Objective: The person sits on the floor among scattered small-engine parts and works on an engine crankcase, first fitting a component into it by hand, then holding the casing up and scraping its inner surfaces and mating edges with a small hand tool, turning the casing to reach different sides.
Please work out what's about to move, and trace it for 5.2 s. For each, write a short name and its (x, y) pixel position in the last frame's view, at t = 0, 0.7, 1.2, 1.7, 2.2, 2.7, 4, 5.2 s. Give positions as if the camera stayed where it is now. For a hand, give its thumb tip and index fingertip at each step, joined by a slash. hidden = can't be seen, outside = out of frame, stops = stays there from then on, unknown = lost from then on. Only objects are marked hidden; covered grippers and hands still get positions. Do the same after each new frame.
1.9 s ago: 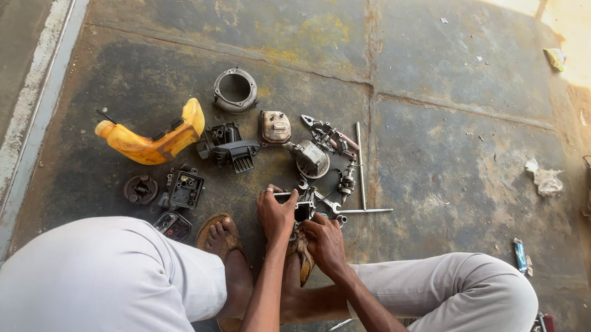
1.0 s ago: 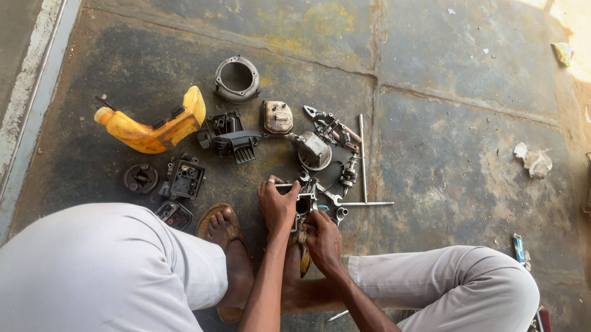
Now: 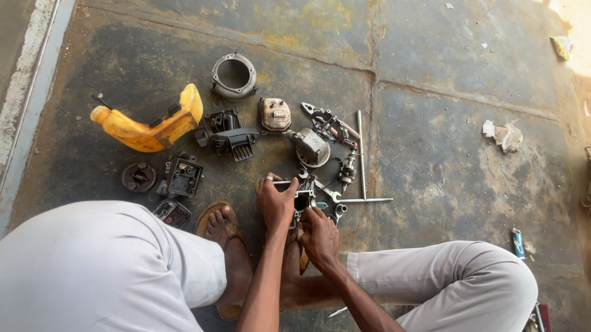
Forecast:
open aluminium crankcase: (297, 198) (296, 202) (296, 203) (295, 202) (293, 203) (293, 203) (286, 204) (279, 204)
small scraper blade: hidden (317, 199) (315, 199) (310, 198) (301, 193) (297, 192) (288, 186) (277, 190)
left hand: (299, 170)/(283, 175) (268, 150)/(282, 168) (274, 152)/(283, 169) (274, 153)/(284, 175) (273, 153)/(284, 173) (274, 153)/(284, 173) (248, 160)/(275, 162) (268, 158)/(280, 166)
right hand: (308, 225)/(306, 223) (317, 199)/(316, 199) (317, 199)/(317, 198) (312, 199)/(310, 199) (306, 197)/(306, 197) (303, 196)/(301, 197) (295, 187)/(294, 186) (282, 199)/(281, 192)

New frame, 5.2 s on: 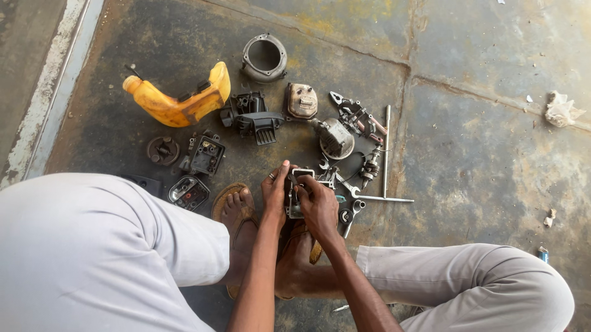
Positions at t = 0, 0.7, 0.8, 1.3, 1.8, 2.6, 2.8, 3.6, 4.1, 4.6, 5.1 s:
left hand: (291, 144)/(303, 154) (288, 141)/(304, 153) (290, 140)/(305, 153) (292, 143)/(303, 154) (289, 144)/(303, 155) (289, 142)/(303, 156) (276, 141)/(303, 156) (261, 145)/(303, 155) (259, 144)/(301, 153) (265, 141)/(303, 154) (265, 141)/(303, 155)

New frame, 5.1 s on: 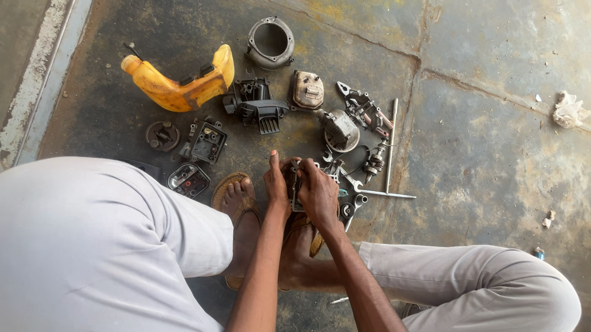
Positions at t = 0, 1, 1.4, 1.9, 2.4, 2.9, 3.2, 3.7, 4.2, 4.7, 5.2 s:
open aluminium crankcase: (297, 184) (303, 185) (309, 185) (311, 183) (308, 184) stops
small scraper blade: hidden hidden hidden (303, 199) (295, 199) (295, 197) (294, 198) (294, 195) (290, 202) hidden hidden
left hand: (269, 130)/(307, 146) (266, 132)/(309, 146) (272, 126)/(308, 142) (319, 147)/(310, 142) stops
right hand: (303, 171)/(304, 169) (311, 175)/(310, 176) (323, 191)/(321, 187) (305, 199)/(305, 196) (304, 204)/(301, 200) (304, 201)/(302, 201) (303, 203)/(301, 200) (310, 202)/(301, 197) (305, 209)/(296, 202) (305, 207)/(304, 206) (311, 204)/(297, 201)

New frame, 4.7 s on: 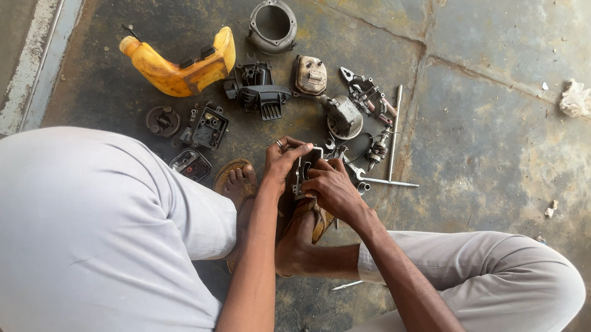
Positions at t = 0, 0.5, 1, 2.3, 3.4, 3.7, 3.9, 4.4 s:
right hand: (307, 195)/(306, 194) (313, 192)/(299, 189) (316, 195)/(302, 193) (342, 162)/(343, 162) (316, 195)/(315, 196) (310, 207)/(313, 207) (317, 202)/(313, 200) (317, 197)/(315, 197)

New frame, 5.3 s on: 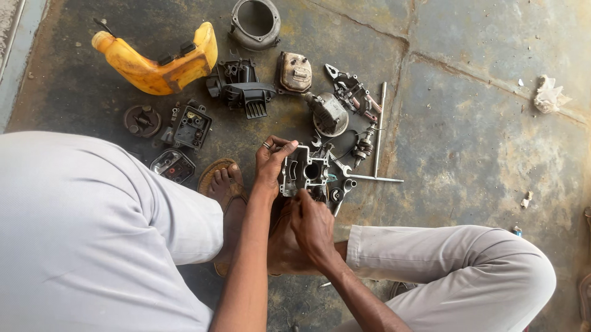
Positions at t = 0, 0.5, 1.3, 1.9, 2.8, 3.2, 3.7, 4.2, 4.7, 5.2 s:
small scraper blade: hidden hidden hidden (290, 196) (342, 161) (327, 168) (319, 174) (313, 175) (314, 181) (316, 167)
left hand: (306, 129)/(295, 130) (306, 129)/(296, 131) (304, 131)/(295, 132) (303, 133)/(294, 135) (296, 124)/(288, 125) (293, 120)/(285, 114) (302, 117)/(284, 113) (302, 118)/(285, 115) stops
right hand: (296, 200)/(298, 200) (295, 198)/(292, 196) (305, 194)/(301, 194) (298, 197)/(295, 194) (353, 162)/(347, 159) (338, 167)/(333, 168) (332, 176)/(327, 178) (318, 179)/(315, 178) (323, 181)/(319, 178) (327, 175)/(318, 165)

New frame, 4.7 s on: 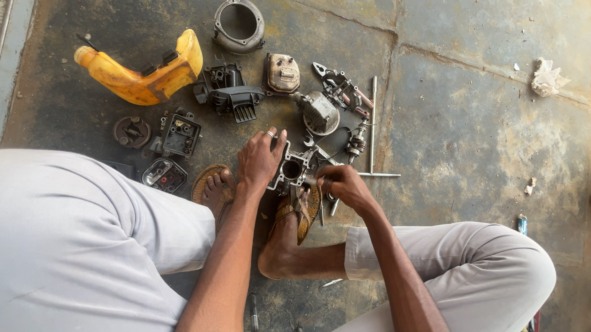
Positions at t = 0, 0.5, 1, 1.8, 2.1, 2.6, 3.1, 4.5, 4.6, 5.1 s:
small scraper blade: (311, 181) (311, 167) (316, 161) (301, 161) hidden hidden hidden (306, 207) (303, 214) (298, 227)
grey metal engine cover: (319, 110) (319, 110) (319, 110) (319, 110) (319, 110) (319, 110) (319, 110) (319, 110) (319, 110) (356, 78)
left hand: (294, 119)/(279, 118) (293, 120)/(280, 120) (294, 119)/(281, 119) (294, 119)/(282, 119) (295, 118)/(283, 119) (295, 116)/(282, 117) (294, 119)/(282, 120) (305, 119)/(336, 89) (309, 127)/(341, 103) (340, 121)/(357, 86)
right hand: (320, 180)/(316, 178) (323, 174)/(313, 165) (327, 163)/(325, 161) (307, 172)/(309, 171) (310, 170)/(307, 170) (308, 168)/(308, 174) (305, 170)/(305, 171) (321, 243)/(319, 237) (318, 253)/(309, 239) (295, 268)/(291, 258)

